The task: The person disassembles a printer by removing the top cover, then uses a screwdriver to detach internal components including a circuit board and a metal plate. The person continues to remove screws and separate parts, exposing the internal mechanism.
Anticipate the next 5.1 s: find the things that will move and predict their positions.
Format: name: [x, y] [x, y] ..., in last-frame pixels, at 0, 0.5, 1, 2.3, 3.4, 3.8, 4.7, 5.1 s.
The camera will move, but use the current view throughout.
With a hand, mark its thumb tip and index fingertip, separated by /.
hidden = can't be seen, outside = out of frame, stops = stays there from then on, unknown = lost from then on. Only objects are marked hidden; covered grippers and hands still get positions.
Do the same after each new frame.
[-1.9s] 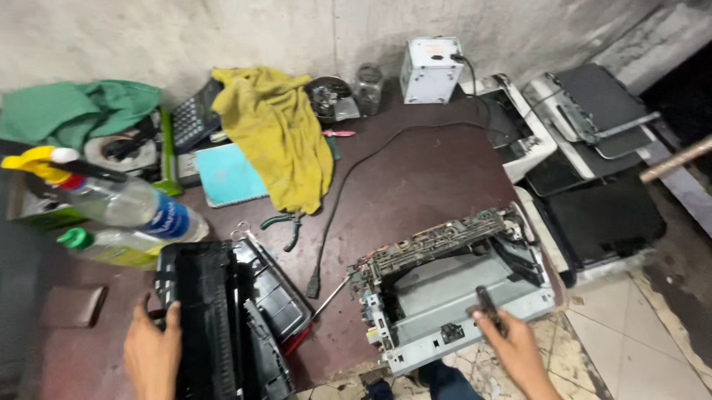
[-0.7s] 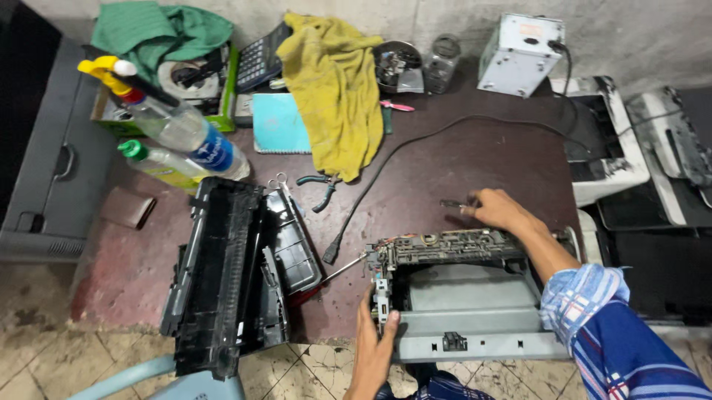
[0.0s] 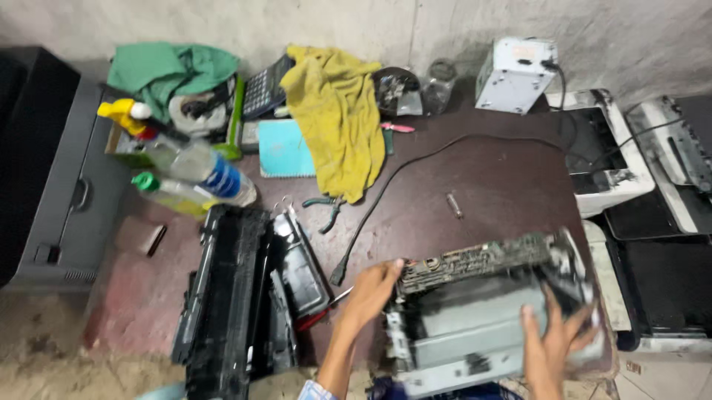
gray metal printer chassis: [487, 313] [507, 278] [511, 283] [511, 283] [511, 283] [500, 284] [486, 278] [486, 276]
long red-handled screwdriver: [320, 313] [320, 313] [393, 293] outside outside outside outside outside
left hand: [400, 259]/[396, 268] [383, 313]/[381, 303] [366, 300]/[370, 282] [445, 354]/[508, 340] [468, 345]/[469, 349] [498, 314]/[500, 299] [502, 308]/[486, 303] [501, 306]/[486, 301]
right hand: [524, 307]/[551, 287] [551, 193]/[531, 187] [508, 396]/[500, 379] outside outside [496, 387]/[512, 367] [519, 384]/[518, 377] [525, 394]/[529, 385]

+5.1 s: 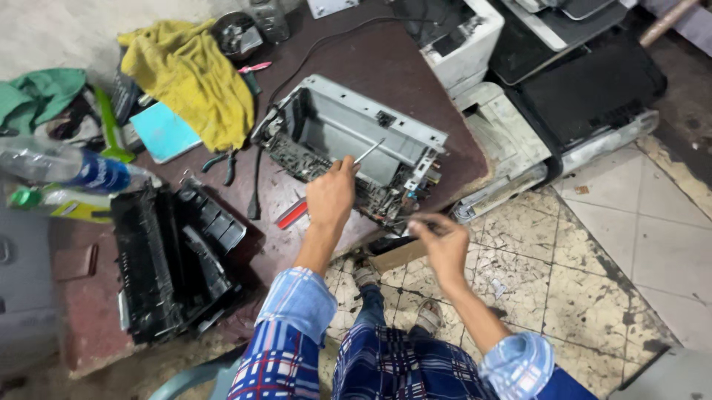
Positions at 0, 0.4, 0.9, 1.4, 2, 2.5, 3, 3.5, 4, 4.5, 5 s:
gray metal printer chassis: [350, 150] [345, 154] [335, 157] [320, 149] [305, 147] [308, 149] [308, 153] [289, 151] [283, 148] stops
long red-handled screwdriver: [326, 187] [327, 187] [327, 188] [328, 183] [301, 170] [305, 196] [293, 216] [298, 200] stops
left hand: [359, 163]/[349, 167] [360, 164]/[350, 167] [357, 165]/[349, 168] [362, 165]/[358, 165] [304, 164]/[311, 161] [306, 197]/[310, 196] [317, 205]/[322, 182] [326, 186]/[333, 170] [320, 184]/[329, 168] stops
right hand: [412, 222]/[413, 214] [404, 244]/[405, 238] [389, 242]/[392, 235] [383, 244]/[392, 237] [388, 233]/[393, 231] [397, 232]/[411, 228] [362, 218]/[372, 214] [378, 223]/[372, 225] [374, 225]/[376, 221] [365, 229]/[367, 228] [353, 243]/[367, 235]

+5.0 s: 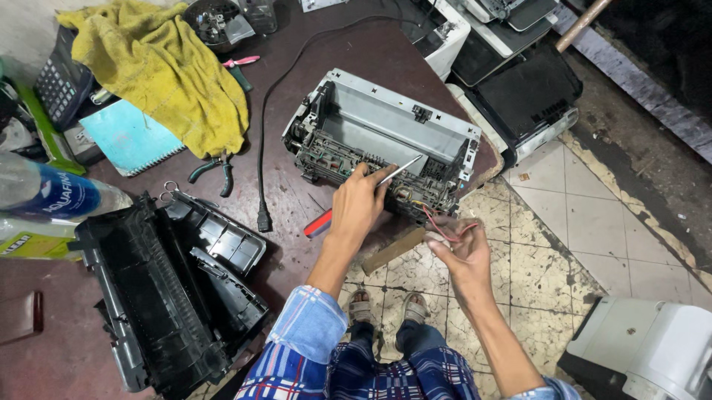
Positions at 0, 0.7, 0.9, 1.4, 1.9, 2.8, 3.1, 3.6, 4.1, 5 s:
gray metal printer chassis: [382, 142] [382, 144] [382, 144] [380, 147] [353, 128] [369, 151] [370, 152] [369, 154] [379, 152] [389, 131]
long red-handled screwdriver: [356, 201] [357, 202] [356, 202] [355, 206] [328, 192] [349, 213] [351, 213] [349, 213] [324, 172] [382, 263]
left hand: [386, 181]/[391, 165] [383, 186]/[394, 163] [382, 189]/[395, 164] [380, 188]/[392, 167] [353, 183]/[363, 160] [374, 191]/[377, 175] [376, 191]/[381, 173] [377, 194]/[378, 177] [331, 165]/[332, 157] [380, 207]/[379, 217]
right hand: [436, 240]/[452, 231] [429, 264]/[435, 269] [497, 269]/[504, 277] [504, 244]/[514, 223] [424, 230]/[438, 214] [453, 230]/[453, 221] [449, 223]/[452, 220] [464, 222]/[467, 221] [469, 206]/[485, 185] [428, 176]/[426, 136]

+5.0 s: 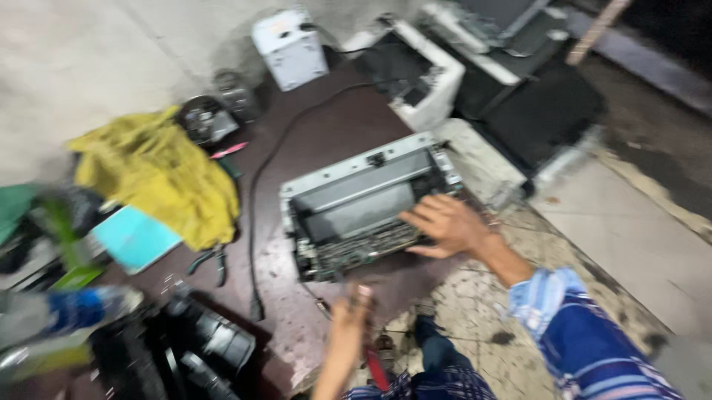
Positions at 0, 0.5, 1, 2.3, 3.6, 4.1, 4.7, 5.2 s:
gray metal printer chassis: [373, 206] [385, 190] [385, 190] [374, 196] [388, 182] [392, 188] [378, 191] [361, 195]
long red-handled screwdriver: [365, 350] [399, 325] [440, 272] [387, 280] stops
left hand: [365, 286]/[369, 293] [341, 286]/[360, 266] [369, 335]/[355, 327] [391, 237]/[394, 199] [416, 233]/[404, 198] [404, 241]/[399, 202] [307, 253]/[298, 238] [300, 256]/[290, 240]
right hand: [411, 251]/[404, 213] [433, 330]/[410, 294] [458, 276]/[450, 261] [487, 183]/[482, 176] [478, 175]/[445, 164] [448, 180]/[427, 161] [372, 264]/[340, 230] [369, 266]/[349, 234]

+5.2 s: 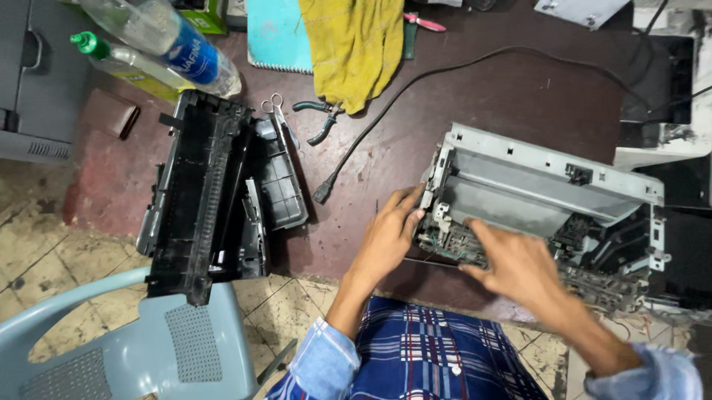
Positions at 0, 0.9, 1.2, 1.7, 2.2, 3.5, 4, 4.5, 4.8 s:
long red-handled screwdriver: [428, 262] [428, 262] [428, 262] [428, 262] [428, 262] [512, 283] [469, 262] [460, 267] [444, 257]
left hand: [420, 212]/[422, 184] [418, 244]/[411, 210] [411, 244]/[409, 213] [409, 248]/[406, 214] [386, 242]/[388, 226] [352, 255]/[354, 241] stops
right hand: [462, 270]/[471, 224] [444, 269]/[455, 207] [447, 271]/[454, 212] [447, 267]/[457, 227] [445, 311]/[452, 290] [506, 299]/[539, 279] [460, 267]/[491, 261] [438, 267]/[466, 248] [418, 267]/[442, 251]

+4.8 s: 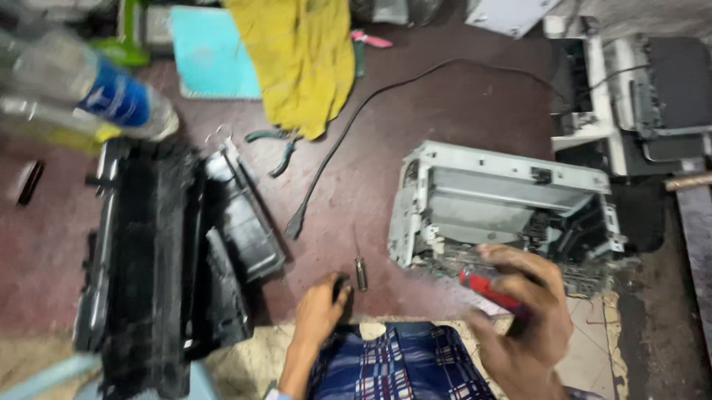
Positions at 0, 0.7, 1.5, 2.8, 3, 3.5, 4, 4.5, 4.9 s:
gray metal printer chassis: [506, 217] [506, 217] [514, 227] [490, 230] [492, 232] [478, 228] [515, 223] stops
long red-handled screwdriver: [481, 283] [500, 297] [481, 284] [457, 291] [461, 294] [441, 287] [462, 271] [488, 265] [495, 276]
left hand: [344, 289]/[340, 278] [425, 280]/[434, 257] [406, 262]/[411, 237] [421, 286]/[415, 206] [424, 291]/[416, 207] [423, 286]/[405, 205] [427, 302]/[442, 249] [438, 264]/[461, 253] [447, 268]/[463, 248]
right hand: [470, 302]/[489, 280] [539, 295]/[493, 322] [511, 278]/[461, 291] [454, 333]/[453, 303] [461, 302]/[470, 295] [459, 324]/[477, 299] [503, 252]/[459, 270] [549, 269]/[504, 266] [564, 252]/[494, 268]

